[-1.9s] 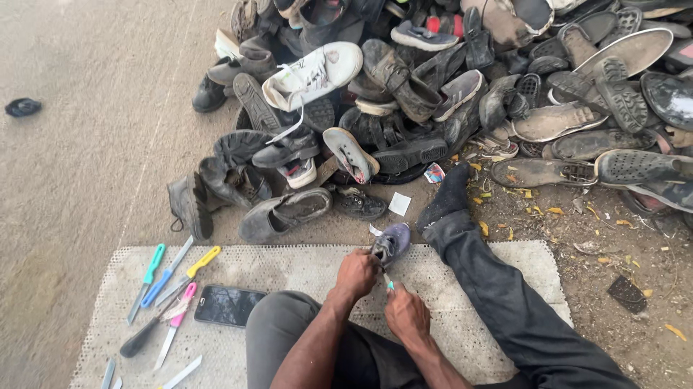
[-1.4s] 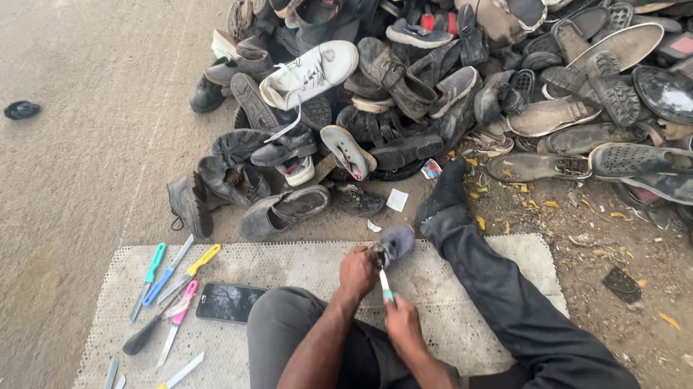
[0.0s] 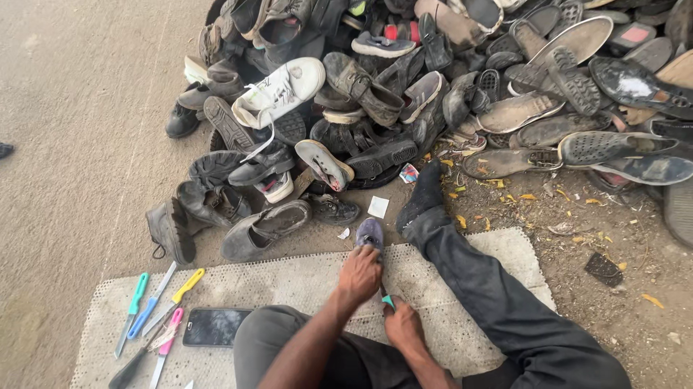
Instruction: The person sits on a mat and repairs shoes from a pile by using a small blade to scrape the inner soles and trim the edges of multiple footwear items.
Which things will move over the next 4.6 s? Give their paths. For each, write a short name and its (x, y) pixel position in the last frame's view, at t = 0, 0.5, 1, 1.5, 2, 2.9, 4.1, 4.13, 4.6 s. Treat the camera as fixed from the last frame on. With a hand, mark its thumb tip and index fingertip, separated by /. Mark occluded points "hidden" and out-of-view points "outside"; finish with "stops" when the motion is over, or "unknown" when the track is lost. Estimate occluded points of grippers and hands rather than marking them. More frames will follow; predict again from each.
small purple shoe: (369, 240) (369, 242) (370, 243) (370, 244) (366, 240) (373, 253) (377, 248) (378, 249) (372, 267)
teal-handled knife: (387, 298) (390, 289) (385, 288) (381, 291) (388, 307) (402, 318) (400, 289) (401, 289) (402, 279)
left hand: (377, 270)/(375, 269) (385, 266)/(382, 265) (387, 266)/(385, 266) (386, 262)/(386, 261) (377, 274)/(379, 267) (400, 265)/(393, 260) (390, 267)/(390, 266) (390, 268)/(389, 266) (388, 264)/(385, 260)
right hand: (387, 305)/(389, 303) (388, 293)/(390, 295) (382, 294)/(384, 294) (378, 299)/(379, 300) (386, 312)/(388, 316) (398, 319)/(401, 319) (398, 293)/(400, 297) (399, 293)/(399, 297) (400, 283)/(399, 287)

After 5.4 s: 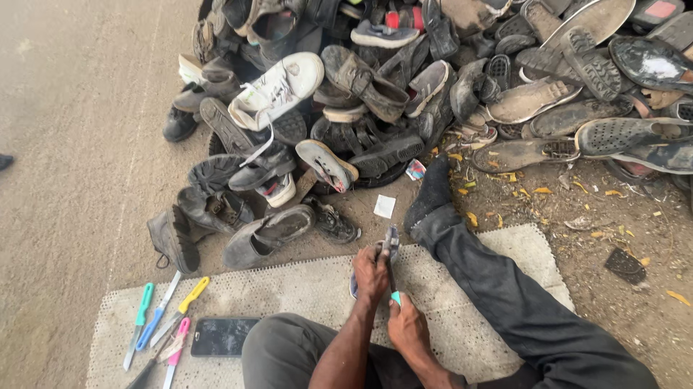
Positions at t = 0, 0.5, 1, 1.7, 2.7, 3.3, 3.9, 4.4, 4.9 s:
small purple shoe: (379, 259) (381, 260) (382, 255) (379, 251) (380, 256) (378, 260) (380, 247) (367, 248) (381, 257)
teal-handled knife: (395, 295) (392, 302) (394, 313) (401, 293) (407, 319) (397, 294) (389, 313) (404, 323) (421, 308)
left hand: (385, 251)/(381, 254) (383, 247)/(380, 249) (375, 241)/(379, 246) (391, 254)/(385, 254) (391, 251)/(384, 252) (394, 250)/(382, 256) (389, 253)/(384, 253) (381, 243)/(370, 248) (362, 260)/(358, 241)
right hand: (391, 299)/(393, 297) (391, 307)/(394, 300) (392, 322)/(395, 317) (400, 297)/(403, 298) (407, 328)/(407, 325) (395, 298)/(397, 300) (388, 323)/(388, 328) (401, 323)/(403, 327) (420, 316)/(425, 313)

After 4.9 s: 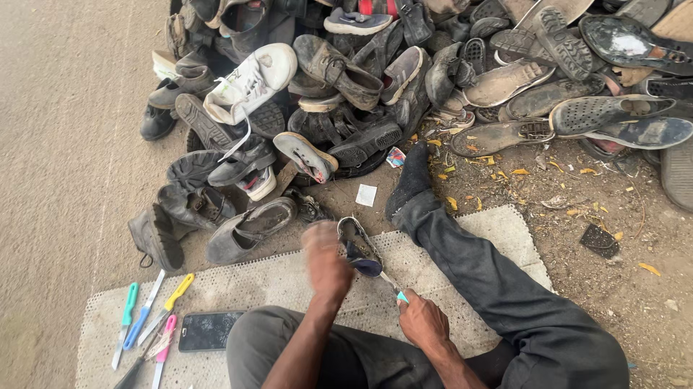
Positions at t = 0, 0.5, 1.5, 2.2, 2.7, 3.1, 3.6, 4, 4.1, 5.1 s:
small purple shoe: (360, 247) (358, 247) (359, 247) (359, 241) (357, 241) (371, 261) (368, 260) (364, 262) (364, 260) (353, 285)
teal-handled knife: (401, 295) (405, 293) (395, 304) (380, 277) (383, 280) (401, 277) (395, 272) (396, 287) (393, 280) (382, 277)
left hand: (341, 252)/(336, 233) (376, 263)/(376, 258) (383, 250)/(377, 242) (381, 240)/(373, 240) (377, 232)/(370, 240) (375, 243)/(370, 240) (374, 237)/(366, 241) (371, 235)/(364, 242) (369, 233)/(363, 241) (360, 251)/(359, 245)
right hand: (399, 302)/(405, 299) (405, 297)/(407, 293) (393, 304)/(397, 309) (376, 285)/(377, 295) (384, 285)/(382, 284) (397, 281)/(398, 278) (393, 276)/(394, 273) (393, 287)/(396, 284) (391, 287)/(395, 288) (382, 282)/(385, 282)

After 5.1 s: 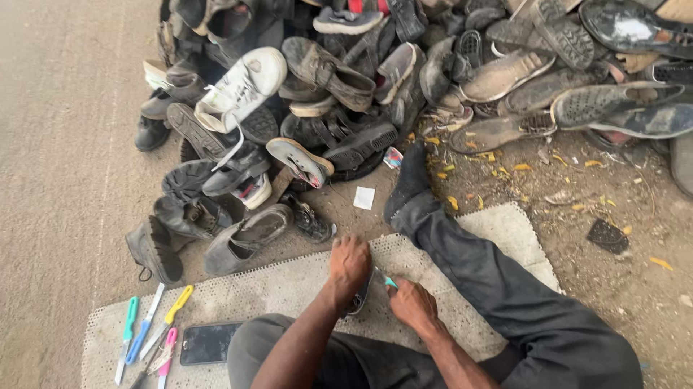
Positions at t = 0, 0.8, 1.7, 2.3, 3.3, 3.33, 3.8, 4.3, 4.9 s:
small purple shoe: (358, 290) (361, 282) (364, 286) (369, 282) (373, 276) (373, 276) (363, 276) (358, 267) (364, 273)
teal-handled knife: (389, 281) (391, 301) (388, 281) (392, 306) (395, 320) (395, 322) (399, 310) (397, 307) (393, 297)
left hand: (366, 254)/(364, 248) (367, 253)/(365, 249) (364, 254)/(365, 248) (367, 254)/(366, 249) (374, 249)/(368, 249) (373, 247)/(367, 248) (371, 256)/(360, 250) (368, 280)/(366, 278) (366, 283)/(371, 260)
right hand: (388, 287)/(391, 286) (388, 303)/(394, 303) (387, 286)/(392, 291) (390, 310)/(398, 308) (392, 327)/(399, 327) (392, 326)/(399, 328) (395, 315)/(403, 316) (394, 312)/(402, 310) (390, 303)/(398, 298)

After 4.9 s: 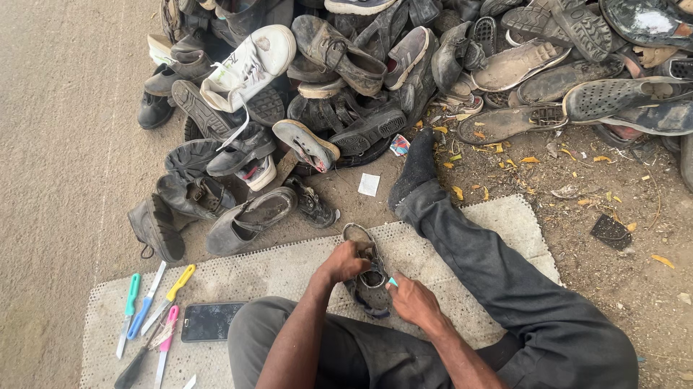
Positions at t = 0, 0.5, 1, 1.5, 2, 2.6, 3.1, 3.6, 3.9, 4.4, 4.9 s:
small purple shoe: (364, 257) (360, 259) (364, 266) (369, 266) (370, 265) (363, 268) (351, 271) (356, 263) (378, 278) (488, 150) outside
teal-handled knife: (392, 281) (391, 298) (392, 289) (392, 291) (385, 293) (406, 302) (369, 282) (591, 268) (411, 249) (556, 154) (410, 278)
small black shoe: (313, 204) (313, 204) (313, 204) (313, 204) (313, 204) (313, 204) (313, 204) (313, 204) (313, 204) (309, 205) (317, 187)
left hand: (365, 266)/(371, 244) (370, 254)/(371, 241) (373, 249)/(361, 256) (379, 264)/(362, 248) (381, 262)/(362, 250) (367, 249)/(349, 242) (328, 254)/(348, 258) (363, 262)/(343, 258) (371, 280)/(362, 265) (306, 218)/(305, 200) (328, 199)/(328, 184)
right hand: (389, 286)/(397, 282) (388, 302)/(393, 305) (389, 294)/(395, 297) (392, 296)/(387, 299) (380, 298)/(386, 306) (402, 307)/(410, 304) (359, 296)/(369, 271) (553, 233)/(546, 227) (399, 260)/(409, 265) (496, 174)/(501, 168) (409, 283)/(406, 286)

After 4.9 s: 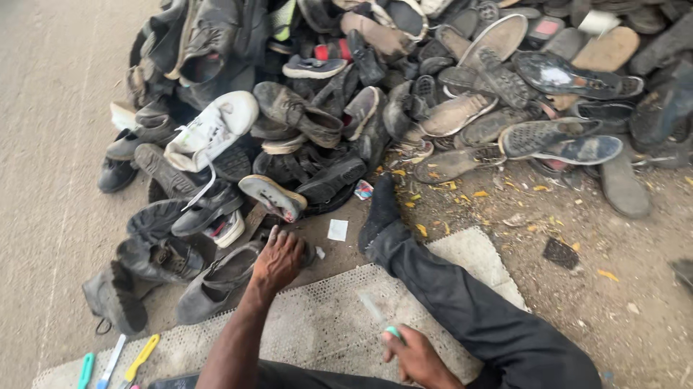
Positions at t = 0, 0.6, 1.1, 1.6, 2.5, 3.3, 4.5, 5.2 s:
teal-handled knife: (388, 326) (387, 312) (377, 294) (390, 303) (377, 297) (417, 300) (385, 291) (395, 345)
small black shoe: (290, 244) (338, 290) (335, 293) (338, 291) (338, 291) (342, 290) (341, 288) (340, 282)
left hand: (302, 255)/(301, 240) (344, 302)/(329, 267) (344, 291)/(331, 286) (347, 290)/(335, 284) (348, 289)/(337, 281) (350, 290)/(339, 281) (351, 287)/(340, 277) (345, 277)/(337, 275)
right hand: (387, 332)/(386, 335) (390, 317)/(390, 317) (379, 300)/(379, 285) (396, 316)/(387, 295) (386, 318)/(377, 289) (408, 297)/(396, 294) (387, 290)/(396, 299) (383, 325)/(378, 330)

